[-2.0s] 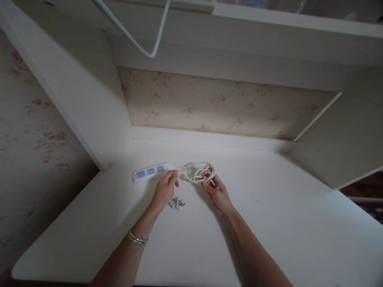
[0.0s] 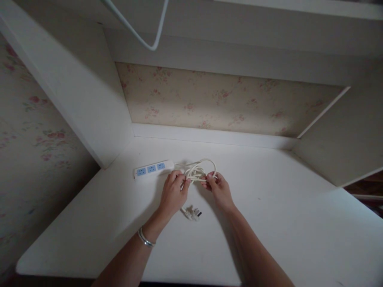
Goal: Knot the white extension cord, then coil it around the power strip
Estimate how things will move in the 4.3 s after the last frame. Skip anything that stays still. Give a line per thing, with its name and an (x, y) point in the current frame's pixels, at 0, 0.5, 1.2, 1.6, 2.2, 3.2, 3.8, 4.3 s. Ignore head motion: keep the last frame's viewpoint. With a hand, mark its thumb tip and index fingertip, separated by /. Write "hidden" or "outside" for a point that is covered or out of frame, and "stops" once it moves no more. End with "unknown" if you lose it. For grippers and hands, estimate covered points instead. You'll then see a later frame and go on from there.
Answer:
left hand: (188, 179)/(188, 181) (187, 179)/(188, 183) (185, 178)/(184, 184) (188, 178)/(186, 185) (190, 180)/(189, 180) (189, 180)/(187, 182) (193, 182)/(194, 176) (198, 189)/(202, 189)
right hand: (209, 175)/(208, 176) (229, 168)/(225, 170) (208, 177)/(208, 180) (204, 179)/(200, 179) (210, 175)/(206, 176) (202, 178)/(201, 179) (227, 170)/(223, 177) (204, 184)/(202, 191)

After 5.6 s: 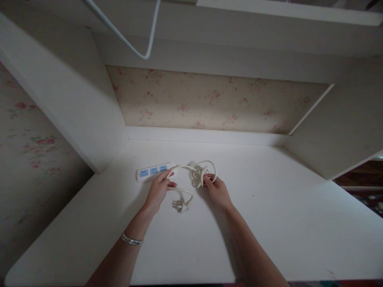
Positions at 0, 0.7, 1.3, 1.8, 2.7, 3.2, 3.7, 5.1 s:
white power strip with extension cord: (194, 171) (199, 170) (198, 165) (199, 168) (194, 172) (188, 175) (188, 176) (191, 179)
left hand: (171, 180)/(173, 170) (181, 186)/(185, 176) (182, 181)/(183, 174) (183, 188)/(187, 183) (184, 181)/(189, 182) (184, 179)/(181, 176) (187, 181)/(184, 177) (190, 181)/(191, 186)
right hand: (206, 177)/(203, 178) (215, 174)/(221, 170) (218, 172)/(220, 165) (218, 172)/(222, 164) (202, 178)/(203, 166) (189, 184)/(191, 170) (198, 179)/(192, 172) (203, 176)/(201, 176)

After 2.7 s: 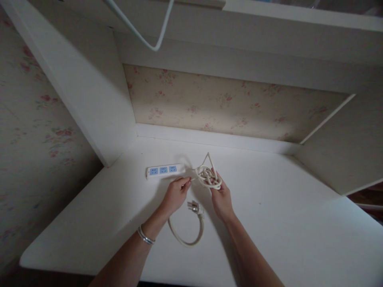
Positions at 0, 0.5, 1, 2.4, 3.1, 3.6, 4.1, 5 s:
white power strip with extension cord: (200, 174) (194, 176) (194, 177) (198, 180) (203, 178) (199, 179) (196, 184) (199, 186)
left hand: (191, 182)/(195, 183) (191, 180)/(188, 177) (193, 182)/(190, 178) (197, 182)/(197, 188) (196, 184)/(198, 187) (197, 185)/(200, 187) (197, 185)/(198, 181) (198, 185)/(197, 176)
right hand: (208, 180)/(210, 169) (196, 186)/(198, 172) (205, 182)/(199, 173) (210, 178)/(208, 178) (228, 174)/(224, 174) (209, 179)/(207, 173) (207, 177)/(201, 181) (207, 177)/(205, 184)

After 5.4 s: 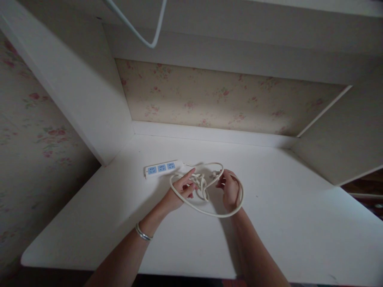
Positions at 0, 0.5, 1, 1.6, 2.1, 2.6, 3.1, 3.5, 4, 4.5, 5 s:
white power strip with extension cord: (199, 182) (199, 182) (197, 185) (211, 171) (209, 161) (202, 175) (203, 174) (203, 178) (204, 181) (202, 178) (196, 173)
left hand: (196, 185)/(195, 171) (184, 230)/(194, 236) (191, 190)/(192, 178) (214, 195)/(229, 181) (207, 161)/(200, 161) (200, 179)/(199, 186) (201, 186)/(203, 188) (197, 190)/(200, 189) (200, 185)/(200, 177) (203, 190)/(202, 192) (194, 180)/(196, 179)
right hand: (224, 170)/(221, 173) (254, 165)/(251, 167) (246, 161)/(238, 145) (260, 170)/(252, 166) unknown

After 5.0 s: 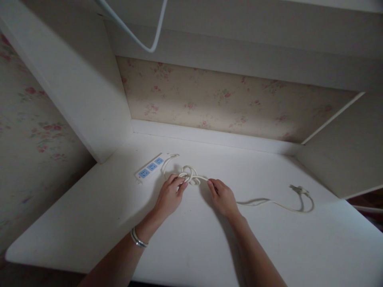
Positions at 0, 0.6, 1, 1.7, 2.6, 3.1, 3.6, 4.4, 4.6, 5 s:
white power strip with extension cord: (190, 176) (191, 180) (190, 180) (198, 176) (196, 178) (200, 174) (199, 178) (203, 174) (202, 175) (199, 177)
left hand: (186, 184)/(189, 182) (189, 188)/(190, 184) (191, 189)/(191, 194) (186, 183)/(189, 183) (194, 195)/(188, 202) (177, 179)/(179, 180) (183, 179)/(189, 198) (169, 172)/(172, 173) (169, 176)/(171, 196) (192, 188)/(207, 207)
right hand: (210, 184)/(206, 182) (203, 189)/(200, 185) (195, 188)/(199, 188) (212, 179)/(210, 185) (210, 179)/(208, 178) (224, 176)/(222, 174) (222, 176)/(220, 175) (232, 177)/(229, 181) (230, 177)/(228, 181) (219, 176)/(218, 178)

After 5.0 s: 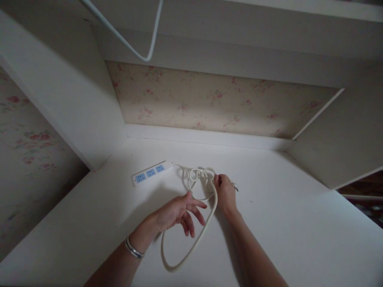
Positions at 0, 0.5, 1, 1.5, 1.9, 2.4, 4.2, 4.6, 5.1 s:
white power strip with extension cord: (196, 179) (192, 181) (196, 181) (191, 181) (190, 180) (193, 176) (189, 170) (188, 169) (194, 174)
left hand: (190, 191)/(206, 209) (205, 197)/(213, 202) (202, 215)/(202, 206) (179, 197)/(177, 191) (193, 202)/(194, 201) (169, 175)/(174, 180) (166, 175)/(168, 174) (158, 168)/(158, 163) (148, 177)/(156, 171)
right hand: (216, 176)/(215, 179) (209, 178)/(208, 180) (214, 177)/(215, 181) (217, 179)/(216, 184) (186, 213)/(180, 211) (211, 182)/(207, 184) unknown

